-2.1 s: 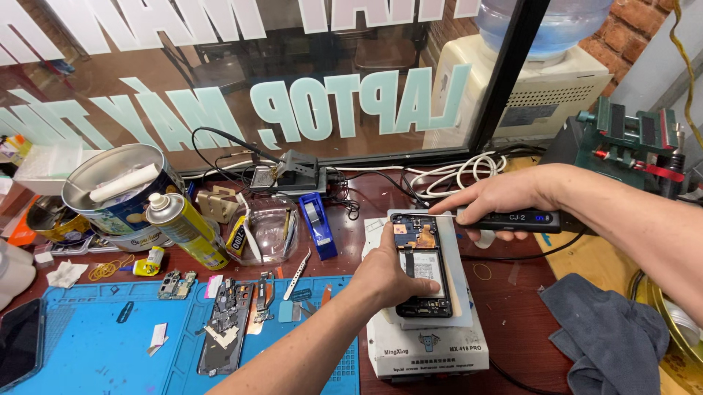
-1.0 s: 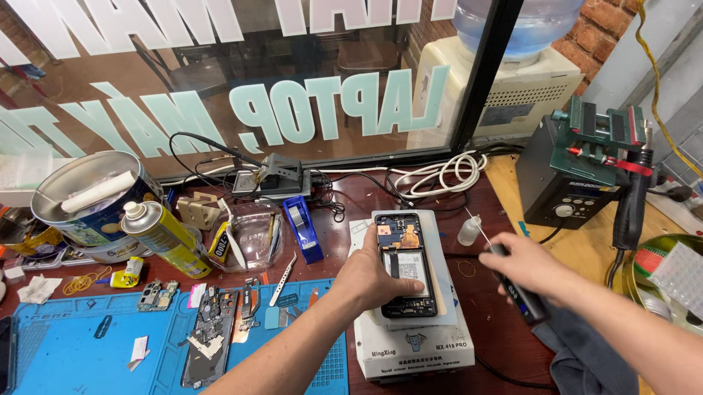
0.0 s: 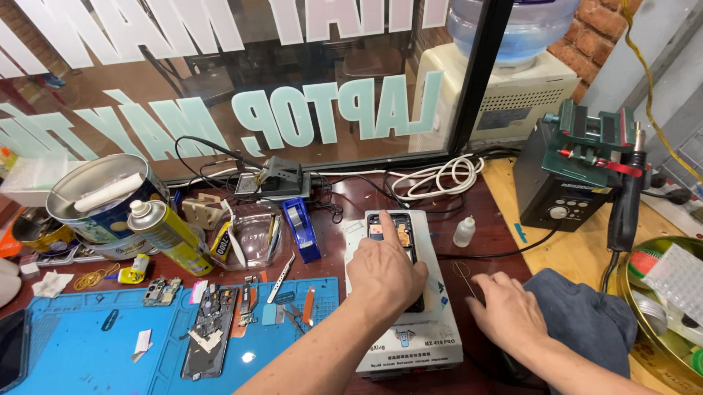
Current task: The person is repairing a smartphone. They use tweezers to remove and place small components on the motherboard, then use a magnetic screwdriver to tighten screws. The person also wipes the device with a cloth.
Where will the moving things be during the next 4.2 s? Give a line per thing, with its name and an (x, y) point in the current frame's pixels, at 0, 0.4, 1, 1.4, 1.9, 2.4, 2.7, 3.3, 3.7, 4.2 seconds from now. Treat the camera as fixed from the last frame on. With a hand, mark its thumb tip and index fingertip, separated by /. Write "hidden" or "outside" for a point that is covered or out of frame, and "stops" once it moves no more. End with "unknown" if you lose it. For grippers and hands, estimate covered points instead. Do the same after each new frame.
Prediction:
opened black smartphone frame with battery: (398, 252) (401, 252) (403, 268) (393, 277) stops
black electric rotary tool with thin metal tip: (514, 357) (498, 328) stops
thin flat metal scraper blade: hidden hidden hidden hidden hidden hidden hidden (261, 194) (358, 217) (399, 219)
left hand: (424, 267)/(375, 209) (427, 271)/(379, 205) (430, 287)/(384, 226) (285, 246)/(287, 245) (278, 241)/(261, 230) (265, 224)/(265, 219) (269, 219)/(267, 219) (269, 206)/(261, 212) (354, 217)/(350, 222) (379, 217)/(385, 235)
right hand: (470, 303)/(477, 279) (444, 287)/(441, 278) (432, 269)/(424, 269) (410, 237)/(408, 233) (399, 234)/(397, 233) (406, 234)/(405, 235) (410, 238)/(409, 239) (425, 229)/(420, 231) (363, 226)/(362, 213) (416, 229)/(412, 222)

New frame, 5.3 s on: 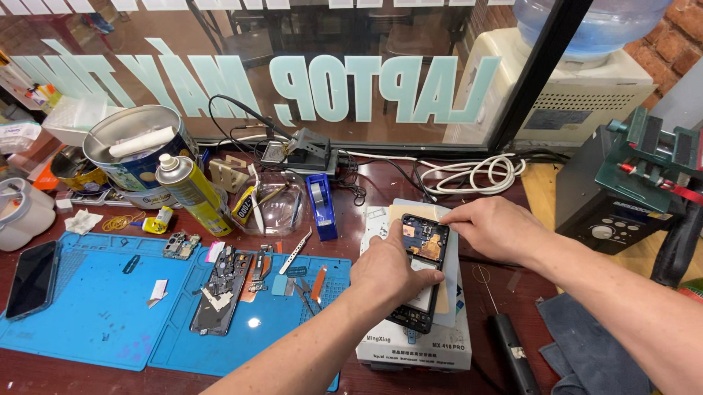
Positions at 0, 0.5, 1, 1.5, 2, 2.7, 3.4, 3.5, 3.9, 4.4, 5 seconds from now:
opened black smartphone frame with battery: (420, 272) (419, 271) (418, 269) (423, 271) (417, 270) (414, 268) (409, 270) (410, 271) (410, 271) (417, 240) (408, 218)
thin flat metal scraper blade: hidden hidden hidden hidden hidden (466, 195) (476, 220) (470, 223) (465, 243) (464, 238) (465, 224)
left hand: (441, 281)/(396, 225) (441, 279)/(395, 225) (442, 279)/(391, 220) (442, 279)/(394, 221) (441, 280)/(394, 226) (440, 280)/(392, 227) (392, 249)/(373, 233) (385, 265)/(375, 260) (396, 286)/(380, 285) (399, 250)/(402, 257) (397, 240)/(393, 239)
right hand: (452, 229)/(444, 221) (430, 220)/(423, 214) (433, 218)/(425, 213) (422, 219)/(414, 214) (422, 217)/(414, 213) (477, 197)/(470, 193) (474, 224)/(467, 244) (476, 224)/(460, 244) (447, 262)/(444, 266) (452, 245)/(449, 263) (444, 241)/(432, 238)

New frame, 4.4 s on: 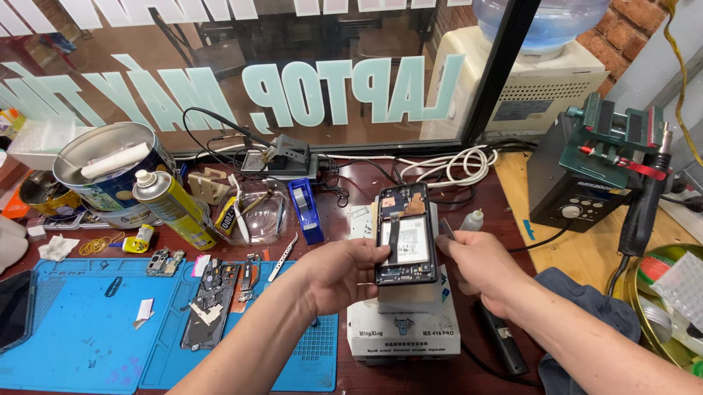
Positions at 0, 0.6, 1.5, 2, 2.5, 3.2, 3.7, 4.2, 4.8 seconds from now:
opened black smartphone frame with battery: (404, 235) (394, 215) (399, 231) (404, 257) (405, 258) (406, 257) (405, 257) (392, 251) (394, 245)
thin flat metal scraper blade: (448, 229) (447, 216) (443, 209) (446, 230) hidden hidden hidden (463, 205) (430, 215)
left hand: (388, 246)/(391, 252) (385, 236)/(381, 236) (368, 231)/(360, 232) (349, 211)/(367, 229) (355, 215)/(371, 231) (357, 216)/(370, 227) (356, 214)/(371, 227) (345, 204)/(357, 223) (395, 183)/(387, 199)
right hand: (438, 238)/(437, 255) (429, 233)/(418, 232) (431, 231)/(423, 224) (437, 246)/(430, 245) (410, 226)/(400, 220) (389, 219)/(379, 215) (402, 226)/(394, 220) (447, 217)/(451, 230) (422, 229)/(424, 235)

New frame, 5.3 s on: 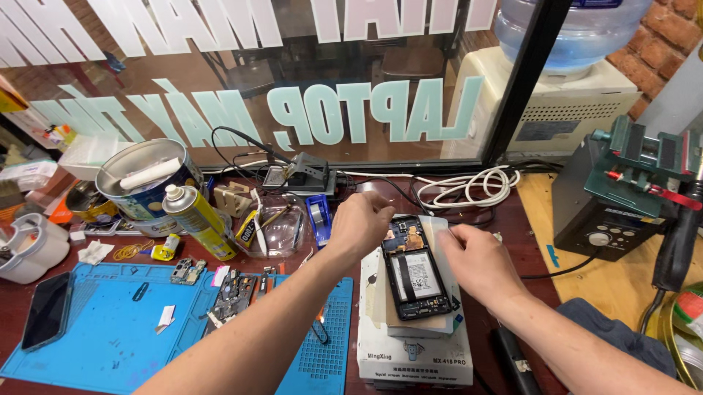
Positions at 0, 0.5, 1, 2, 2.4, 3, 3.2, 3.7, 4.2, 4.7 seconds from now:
opened black smartphone frame with battery: (413, 267) (409, 261) (409, 261) (409, 261) (409, 261) (409, 261) (409, 261) (409, 261) (383, 273) (422, 267)
thin flat metal scraper blade: (436, 225) (322, 252) (212, 292) (184, 317) stops
small white wiping cloth: (94, 252) (94, 252) (94, 252) (87, 243) (37, 222) (99, 190) (97, 191) (135, 177) (388, 198) (380, 214)
left hand: (394, 209)/(388, 205) (329, 228)/(331, 239) (226, 279)/(220, 282) (110, 252)/(112, 245) (154, 225)/(168, 231) (202, 207)/(203, 188) (203, 211)/(201, 189) (219, 298)/(228, 290) (363, 270)/(343, 265) (450, 285)/(396, 255)
right hand: (441, 234)/(444, 243) (339, 255)/(344, 235) (248, 270)/(258, 264) (179, 270)/(191, 268) (131, 228)/(136, 215) (183, 190)/(185, 188) (182, 192)/(184, 189) (215, 182)/(222, 172) (416, 191)/(418, 194) (388, 216)/(387, 211)

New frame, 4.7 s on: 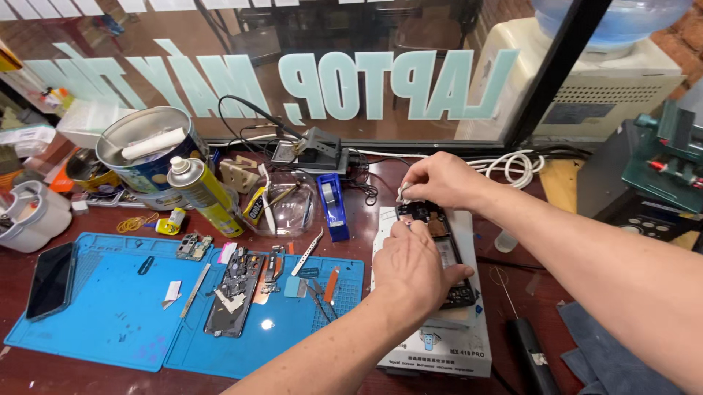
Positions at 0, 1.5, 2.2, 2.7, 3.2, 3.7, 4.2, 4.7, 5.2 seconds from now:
small white wiping cloth: (403, 193) (431, 197) (447, 201) (450, 221) (464, 250) (465, 245) (467, 233) (461, 260) (438, 245)
left hand: (470, 273)/(413, 238) (473, 282)/(417, 248) (472, 287)/(424, 248) (445, 291)/(414, 251) (443, 288)/(411, 245) (440, 286)/(405, 241) (442, 286)/(406, 238) (438, 283)/(408, 239) (429, 280)/(403, 238)
right hand: (407, 196)/(405, 191) (438, 206)/(441, 201) (446, 202)/(450, 203) (450, 225)/(455, 223) (462, 253)/(464, 251) (457, 249)/(463, 247) (456, 236)/(455, 232) (465, 263)/(468, 259) (456, 253)/(462, 250)

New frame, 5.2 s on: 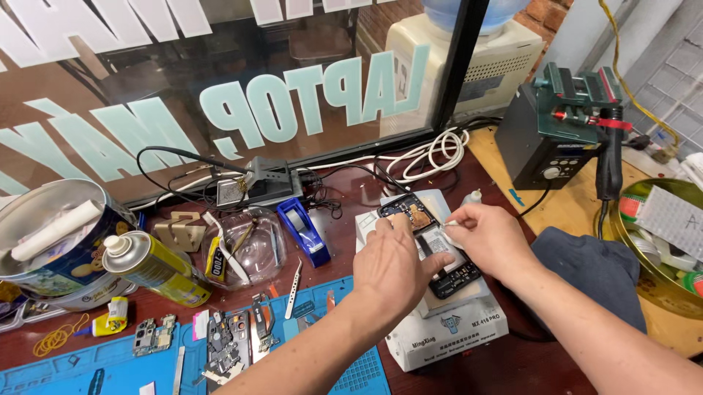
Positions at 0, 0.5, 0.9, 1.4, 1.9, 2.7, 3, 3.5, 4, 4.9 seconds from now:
opened black smartphone frame with battery: (431, 245) (427, 246) (433, 245) (435, 245) (437, 245) (435, 244) (435, 245) (435, 246) (436, 254) (432, 215)
small white wiping cloth: (450, 225) (436, 219) (447, 223) (447, 223) (447, 222) (453, 231) (472, 253) (483, 274) (484, 282) hidden
left hand: (448, 260)/(404, 233) (430, 291)/(420, 261) (436, 288)/(429, 257) (436, 288)/(433, 254) (438, 290)/(434, 254) (438, 290)/(431, 256) (437, 289)/(431, 257) (435, 287)/(431, 258) (411, 267)/(456, 241) (429, 253)/(404, 202)
right hand: (450, 228)/(451, 223) (436, 221)/(437, 217) (446, 227)/(446, 223) (448, 227)/(448, 222) (447, 227)/(448, 222) (454, 234)/(453, 230) (467, 256)/(470, 253) (480, 270)/(482, 273) (481, 255)/(466, 267) (476, 268)/(466, 275)

